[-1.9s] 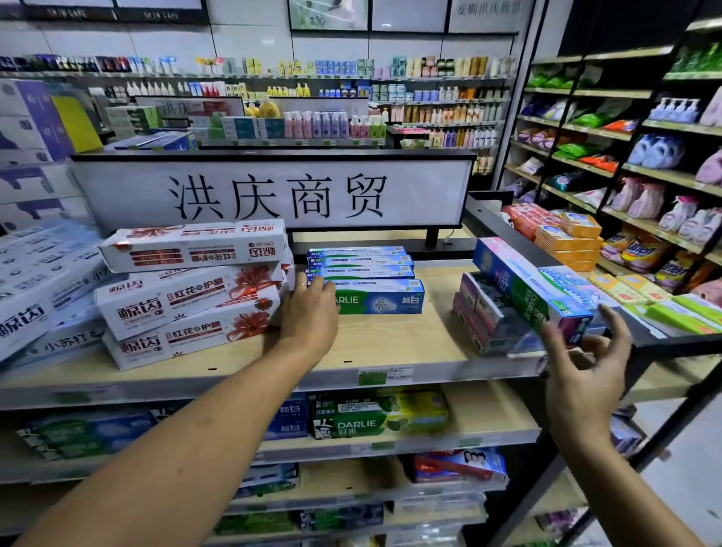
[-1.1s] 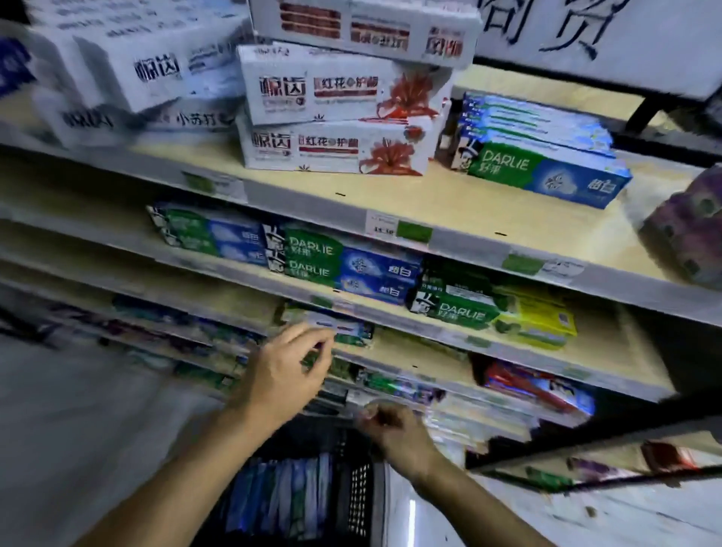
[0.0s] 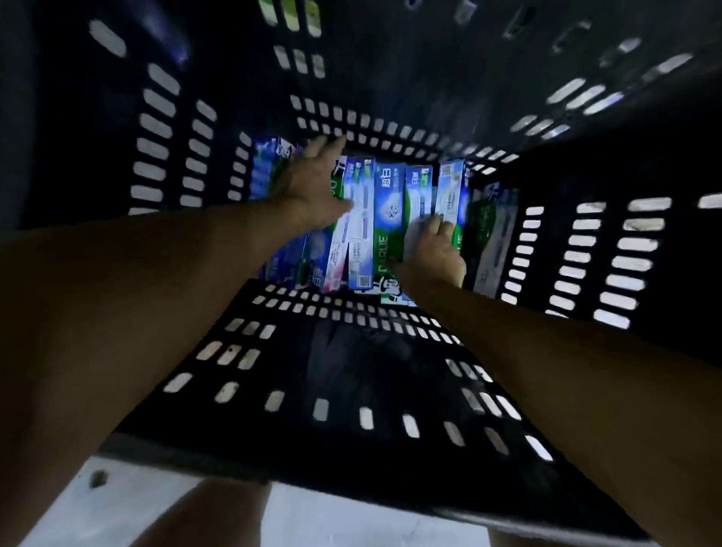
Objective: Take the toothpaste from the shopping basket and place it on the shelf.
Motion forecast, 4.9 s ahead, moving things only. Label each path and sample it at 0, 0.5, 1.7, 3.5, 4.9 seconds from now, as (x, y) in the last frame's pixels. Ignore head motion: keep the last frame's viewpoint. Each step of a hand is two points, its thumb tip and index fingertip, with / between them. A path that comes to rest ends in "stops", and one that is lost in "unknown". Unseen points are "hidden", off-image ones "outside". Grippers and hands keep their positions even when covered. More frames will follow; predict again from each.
Darlie toothpaste box with pink end: (328, 239) (329, 221) hidden hidden hidden
green and blue Darlie toothpaste box: (419, 214) (430, 228) hidden hidden hidden
left hand: (350, 202)/(335, 137) (355, 213)/(331, 167) unknown
right hand: (386, 261)/(435, 219) (411, 252)/(436, 242) unknown

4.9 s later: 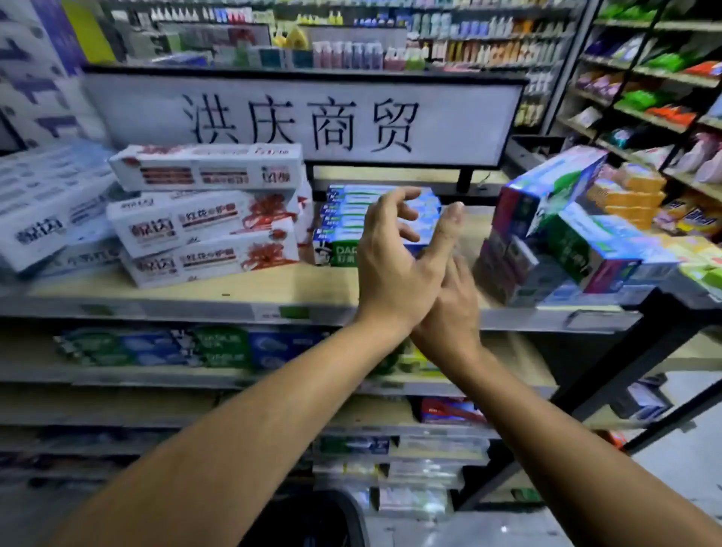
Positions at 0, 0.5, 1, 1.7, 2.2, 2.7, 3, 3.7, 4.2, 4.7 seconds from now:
green and blue Darlie toothpaste box: hidden hidden outside outside outside (134, 442) (223, 366) (291, 253) (315, 246) (350, 265)
green and blue Darlie toothpaste box: hidden hidden outside outside outside (160, 479) (290, 377) (385, 271) (356, 274) (415, 256)
left hand: (455, 211)/(419, 197) outside outside outside outside (104, 494)/(151, 460) (193, 389)/(236, 384) (271, 256)/(291, 273) (288, 244)/(305, 253) (320, 263)/(327, 240)

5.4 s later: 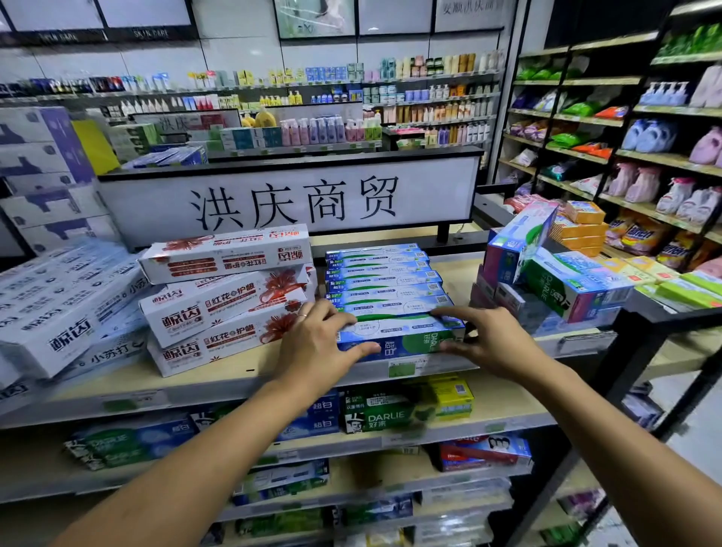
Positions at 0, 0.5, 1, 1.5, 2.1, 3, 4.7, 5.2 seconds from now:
green and blue Darlie toothpaste box: (397, 338) (372, 355) (342, 335) (361, 325) (364, 328) (391, 338) hidden hidden
left hand: (376, 345)/(354, 319) (351, 392)/(338, 349) (316, 334)/(319, 328) (286, 295)/(306, 303) (317, 359)/(309, 296) (359, 347)/(325, 308) outside unknown
right hand: (437, 349)/(430, 311) (407, 350)/(408, 305) (394, 397)/(387, 330) (424, 361)/(421, 319) (432, 337)/(431, 306) (451, 340)/(445, 308) outside outside

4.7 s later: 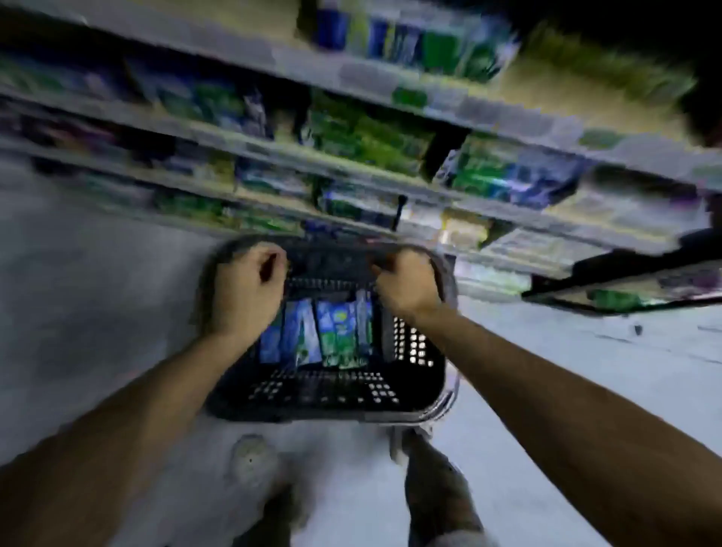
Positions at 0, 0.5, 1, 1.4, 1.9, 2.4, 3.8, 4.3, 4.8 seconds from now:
Darlie toothpaste box with lime picture: hidden hidden (279, 328) (288, 298) hidden hidden hidden hidden hidden
green and blue Darlie toothpaste box: hidden (360, 319) (353, 319) (330, 305) hidden hidden hidden hidden hidden
right hand: (375, 271)/(369, 266) (358, 338)/(373, 328) (340, 344)/(366, 315) (323, 336)/(344, 307) unknown

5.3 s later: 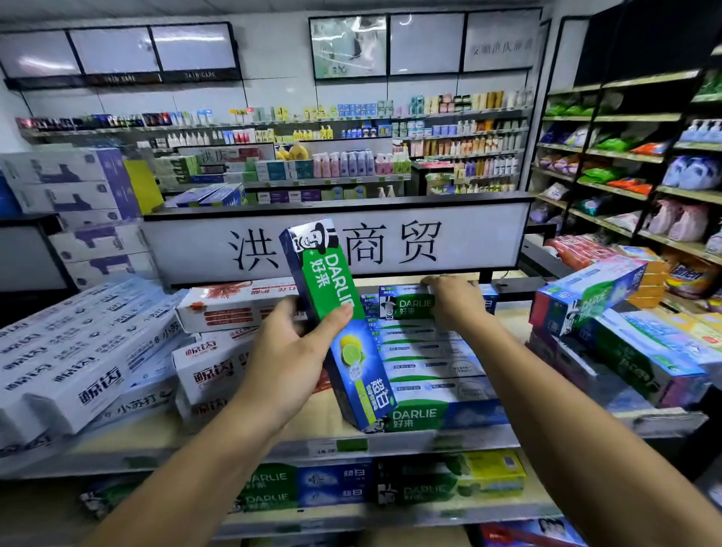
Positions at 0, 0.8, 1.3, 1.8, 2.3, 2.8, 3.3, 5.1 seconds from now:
Darlie toothpaste box with lime picture: (340, 324) (360, 323) (416, 290) (414, 310) (428, 312) (417, 300) (419, 298) hidden
green and blue Darlie toothpaste box: (426, 302) (415, 278) stops
left hand: (348, 301)/(339, 296) (370, 305)/(361, 301) (402, 258)/(373, 231) (378, 304)/(378, 294) (403, 329)/(396, 303) (396, 316)/(371, 276) (381, 289)/(365, 279) outside
right hand: (445, 306)/(423, 282) (411, 267)/(407, 271) (449, 329)/(448, 290) (469, 319)/(443, 289) (463, 320)/(474, 297) (447, 308)/(456, 293) (462, 304)/(463, 273) outside

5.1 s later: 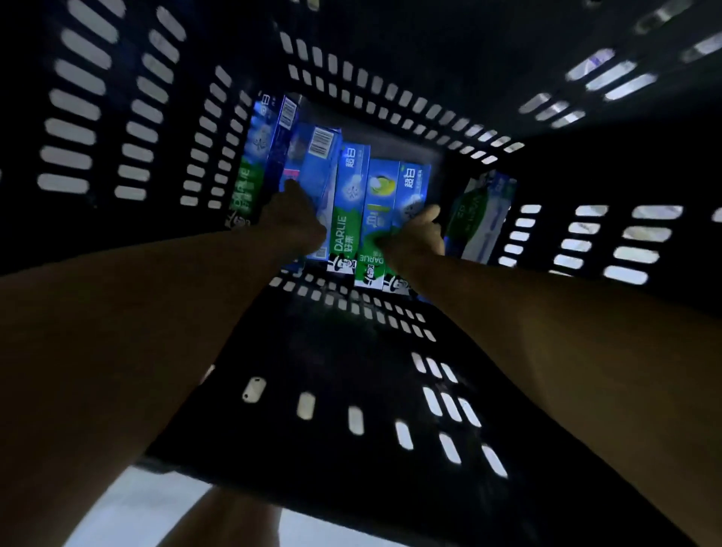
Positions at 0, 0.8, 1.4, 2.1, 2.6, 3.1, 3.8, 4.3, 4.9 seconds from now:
Darlie toothpaste box with red label: (296, 180) (317, 196) hidden hidden hidden hidden hidden hidden hidden
green and blue Darlie toothpaste box: (411, 203) (432, 204) hidden hidden hidden hidden hidden hidden hidden
left hand: (322, 223)/(291, 196) (326, 195)/(323, 204) unknown
right hand: (378, 232)/(437, 214) (397, 245)/(445, 206) unknown

